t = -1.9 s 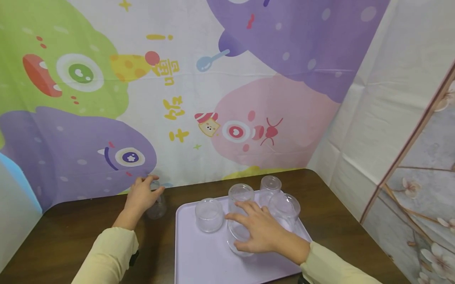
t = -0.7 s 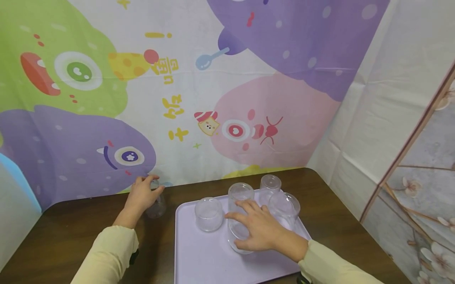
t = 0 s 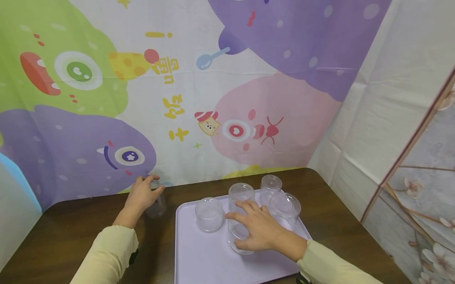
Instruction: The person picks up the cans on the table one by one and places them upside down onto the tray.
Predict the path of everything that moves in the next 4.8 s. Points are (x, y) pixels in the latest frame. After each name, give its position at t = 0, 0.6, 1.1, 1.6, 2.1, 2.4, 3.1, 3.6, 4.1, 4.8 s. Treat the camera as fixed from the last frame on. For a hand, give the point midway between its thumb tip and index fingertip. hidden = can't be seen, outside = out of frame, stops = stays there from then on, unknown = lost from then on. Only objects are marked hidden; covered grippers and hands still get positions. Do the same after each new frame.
tall clear plastic can: (156, 200) (153, 199) (149, 198) (145, 200) (145, 204) (143, 207) (150, 213) (162, 212) (176, 211) (192, 211)
left hand: (163, 180) (161, 181) (154, 178) (148, 178) (140, 183) (135, 187) (136, 194) (145, 194) (159, 194) (172, 194)
right hand: (228, 224) (228, 221) (228, 220) (230, 220) (231, 219) (230, 218) (228, 209) (226, 202) (224, 200) (221, 197)

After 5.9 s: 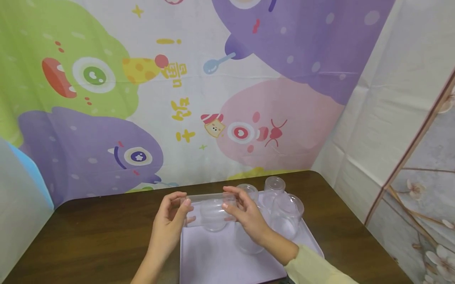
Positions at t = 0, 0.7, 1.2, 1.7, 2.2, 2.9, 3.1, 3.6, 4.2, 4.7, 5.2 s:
tall clear plastic can: (210, 210) (211, 212) (211, 221) (214, 229) (217, 235) (218, 239) stops
left hand: (189, 195) (190, 199) (181, 201) (168, 205) (165, 210) (165, 213) (166, 213) (167, 213) (167, 215) (166, 216) (166, 219)
right hand: (221, 194) (223, 195) (216, 208) (213, 218) (213, 223) (210, 228) (209, 228) (209, 231) stops

